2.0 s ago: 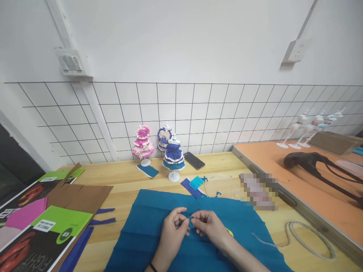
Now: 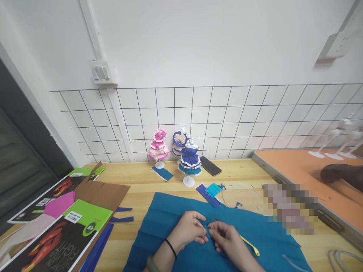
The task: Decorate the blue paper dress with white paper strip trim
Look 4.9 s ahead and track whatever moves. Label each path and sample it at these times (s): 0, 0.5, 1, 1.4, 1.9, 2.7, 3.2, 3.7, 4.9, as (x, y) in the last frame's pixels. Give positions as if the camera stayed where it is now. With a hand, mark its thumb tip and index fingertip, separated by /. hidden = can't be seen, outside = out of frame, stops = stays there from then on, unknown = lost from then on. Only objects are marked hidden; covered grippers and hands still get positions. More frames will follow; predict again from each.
blue paper dress on mini mannequin: (190, 161) (190, 161) (190, 161) (190, 161) (189, 160) (179, 167) (170, 184) stops
coiled white paper strip: (347, 261) (347, 261) (347, 261) (347, 261) hidden hidden hidden hidden (359, 266)
left hand: (209, 234)/(206, 222) (200, 229)/(200, 218) (202, 229)/(202, 221) (197, 223)/(200, 222) (192, 210)/(187, 223) (146, 188)/(147, 196) (145, 188)/(147, 193) (145, 187)/(141, 200) (198, 222)/(185, 231)
right hand: (206, 229)/(208, 234) (206, 230)/(207, 233) (210, 231)/(205, 229) (212, 214)/(216, 223) (194, 143)/(195, 141) (177, 148)/(183, 154) (165, 167)/(172, 171) (177, 166)/(175, 160) outside

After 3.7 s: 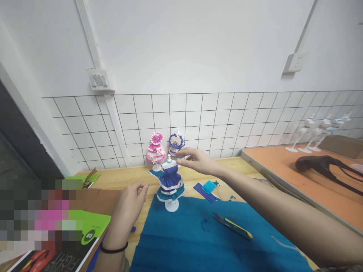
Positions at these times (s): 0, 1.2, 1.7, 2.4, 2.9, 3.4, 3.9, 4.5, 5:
coiled white paper strip: hidden (326, 233) (343, 246) (342, 248) (259, 217) (234, 205) (241, 204) (250, 204) (249, 206)
left hand: (148, 185)/(145, 197) (199, 211)/(188, 221) (213, 230)/(212, 231) (216, 234)/(215, 231) (233, 231)/(231, 224) (230, 219)/(217, 201) (224, 212)/(215, 202) (241, 229)/(238, 228) (248, 244)/(238, 234)
right hand: (178, 162)/(175, 157) (326, 242)/(340, 258) (343, 240)/(350, 253) (344, 253)/(351, 267) (268, 232)/(271, 237) (240, 225)/(241, 230) (245, 221)/(245, 225) (254, 220)/(254, 225) (256, 221)/(252, 225)

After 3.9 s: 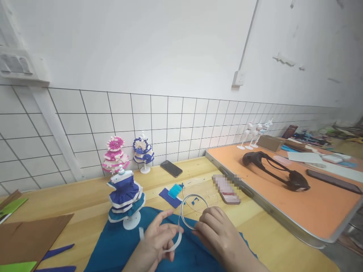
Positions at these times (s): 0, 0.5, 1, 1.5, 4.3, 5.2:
coiled white paper strip: (191, 214) (198, 212) (198, 212) (199, 211) (185, 255) (183, 253)
left hand: (178, 224)/(173, 212) (192, 240)/(192, 236) (198, 255)/(192, 243) (183, 243)/(186, 234) (188, 257)/(189, 262) (182, 268)/(184, 248)
right hand: (197, 229)/(197, 233) (204, 226)/(205, 231) (206, 226)/(203, 231) (206, 224)/(203, 224) (194, 248)/(192, 261) (194, 243)/(193, 256)

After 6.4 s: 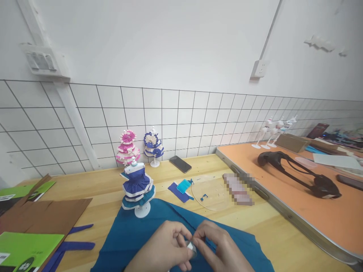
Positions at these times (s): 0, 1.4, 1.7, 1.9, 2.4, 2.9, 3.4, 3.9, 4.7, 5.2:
coiled white paper strip: (191, 247) (191, 251) (182, 255) (186, 252) (198, 248) (194, 247) (194, 243) (192, 246) stops
yellow and black thread snips: hidden hidden hidden hidden (203, 223) (202, 215) (212, 233) (200, 241) stops
large teal paper sheet: (187, 222) (186, 240) (193, 251) (192, 259) (192, 233) stops
left hand: (193, 255)/(193, 244) (196, 236)/(198, 252) (189, 243)/(193, 243) (184, 237)/(188, 239) (187, 240)/(189, 241) (187, 233)/(185, 235) (186, 233)/(186, 234) (187, 234)/(188, 233) (187, 237)/(189, 233) (188, 241)/(190, 234)
right hand: (196, 239)/(197, 247) (236, 262)/(225, 255) (234, 252)/(226, 242) (238, 237)/(228, 232) (223, 229)/(215, 224) (213, 220)/(203, 214) (218, 235)/(211, 240) (203, 241)/(202, 257) (201, 241)/(201, 255) (200, 241)/(200, 256)

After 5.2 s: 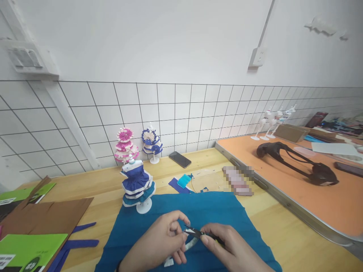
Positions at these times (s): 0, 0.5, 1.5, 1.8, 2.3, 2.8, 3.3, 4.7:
coiled white paper strip: (189, 241) (192, 241) (192, 241) (190, 233) (198, 229) (195, 217) stops
yellow and black thread snips: (202, 235) (204, 237) (239, 237) stops
left hand: (189, 234)/(191, 228) (188, 236)/(189, 214) (190, 256)/(193, 211) (185, 257)/(189, 212) (175, 260)/(184, 220) (178, 237)/(186, 223) (186, 237)/(189, 228) (191, 226)/(193, 234)
right hand: (201, 234)/(201, 248) (204, 233)/(205, 250) (200, 255)/(192, 235) (198, 250)/(202, 250) (205, 244)/(204, 246) (200, 231)/(197, 234) (191, 234)/(186, 226) (195, 233)/(191, 236)

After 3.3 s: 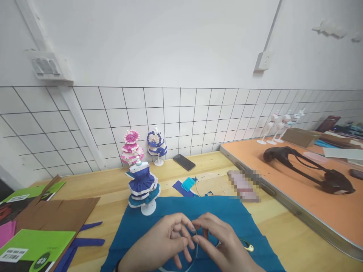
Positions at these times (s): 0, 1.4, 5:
left hand: (192, 240)/(194, 231) (197, 230)/(198, 238) unknown
right hand: (197, 237)/(192, 229) (201, 236)/(196, 239) (201, 246)/(200, 240)

